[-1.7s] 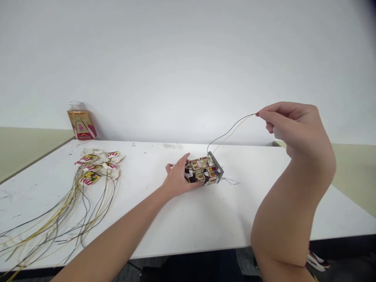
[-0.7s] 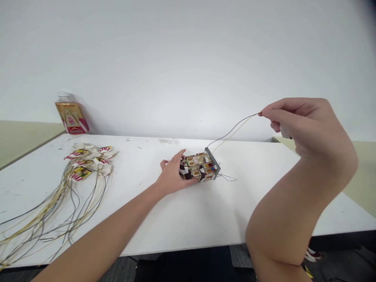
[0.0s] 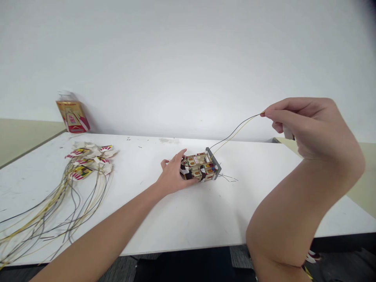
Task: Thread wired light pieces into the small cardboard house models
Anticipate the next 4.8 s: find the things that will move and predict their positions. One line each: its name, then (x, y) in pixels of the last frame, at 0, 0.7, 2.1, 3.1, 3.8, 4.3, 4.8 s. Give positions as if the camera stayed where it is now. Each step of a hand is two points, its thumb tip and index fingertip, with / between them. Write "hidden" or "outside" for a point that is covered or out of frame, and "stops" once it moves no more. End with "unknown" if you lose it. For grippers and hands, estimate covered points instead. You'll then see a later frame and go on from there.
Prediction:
red and yellow light piece with wires: (287, 131) (290, 130) (260, 125) (212, 148) (213, 155) (216, 154) (213, 155)
right hand: (268, 115)/(264, 119) (272, 113)/(268, 116) (244, 123)/(244, 129) (211, 152)/(210, 156) (212, 161)/(203, 150) (211, 159)/(214, 143) (209, 162)/(210, 147)

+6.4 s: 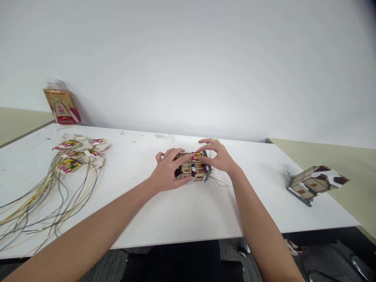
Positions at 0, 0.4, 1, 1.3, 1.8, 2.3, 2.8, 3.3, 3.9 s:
left hand: (191, 178)/(192, 157) (192, 177)/(192, 156) (192, 178)/(192, 157) (192, 178)/(192, 157) (193, 176)/(192, 158) (191, 176)/(190, 155) (189, 179)/(181, 142) (188, 182)/(182, 144) (189, 181)/(183, 146)
right hand: (198, 157)/(197, 154) (195, 158)/(194, 154) (195, 159)/(193, 156) (194, 159)/(193, 156) (194, 159)/(193, 157) (193, 160)/(193, 157) (194, 163)/(192, 153) (204, 183)/(200, 139) (206, 182)/(203, 139)

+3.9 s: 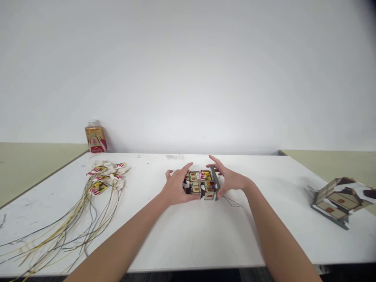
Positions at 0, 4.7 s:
small cardboard house model: (201, 183) outside
small cardboard house model: (340, 201) (211, 166)
left hand: (200, 199)/(193, 165) (209, 166)/(204, 163)
right hand: (217, 201)/(210, 157) (136, 187)/(131, 185)

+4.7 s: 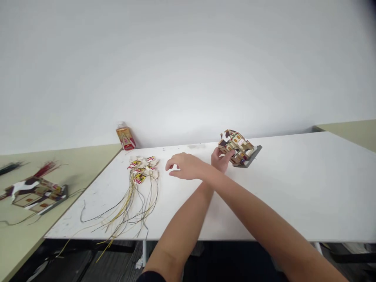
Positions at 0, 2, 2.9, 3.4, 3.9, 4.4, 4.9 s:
small cardboard house model: (239, 149) (233, 147) (224, 146) (219, 146) (220, 146) (225, 146) (229, 147)
red and yellow light piece with wires: hidden (167, 145) (285, 121) (288, 120) (276, 122) (253, 125) (245, 128)
right hand: (172, 174)/(167, 172) (161, 129)/(160, 131) (272, 103)/(268, 106) (279, 97)/(274, 102) (264, 101)/(262, 107) (242, 104)/(238, 111) (234, 105)/(229, 108)

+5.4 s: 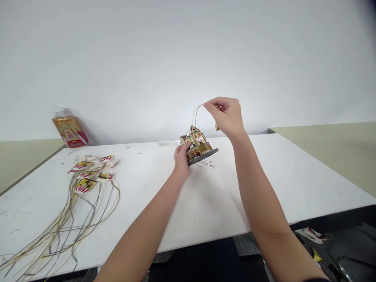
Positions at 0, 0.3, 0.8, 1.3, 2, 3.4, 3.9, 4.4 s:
small cardboard house model: (197, 146) (193, 143) (191, 143) (184, 145) (184, 145) (178, 145) (178, 144) (182, 140)
red and yellow light piece with wires: (217, 126) (236, 129) (218, 148) (201, 153) (198, 159) (190, 157) (207, 145) (199, 137)
left hand: (191, 142)/(188, 144) (187, 141)/(184, 145) (187, 141)/(183, 146) (181, 141)/(180, 141) (177, 141)/(179, 139) (170, 141)/(174, 139) (170, 141)/(171, 141) (177, 139)/(174, 143)
right hand: (207, 104)/(206, 110) (220, 115)/(220, 120) (205, 147)/(206, 147) (195, 144)/(195, 142) (200, 139)/(201, 138) (196, 160)/(190, 157) (209, 147)/(210, 147) (201, 138)/(201, 139)

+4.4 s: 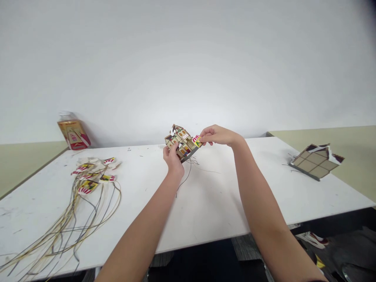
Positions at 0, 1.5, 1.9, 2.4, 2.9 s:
small cardboard house model: (182, 143) (189, 145) (190, 146) (191, 147) (194, 148)
left hand: (177, 142)/(174, 146) (190, 144)/(182, 143) (190, 144)/(181, 144) (193, 145)/(184, 143) (200, 155)/(187, 144)
right hand: (199, 141)/(200, 142) (193, 142)/(193, 137) (192, 144)/(192, 142) (195, 150)/(192, 143) (198, 153)/(195, 146)

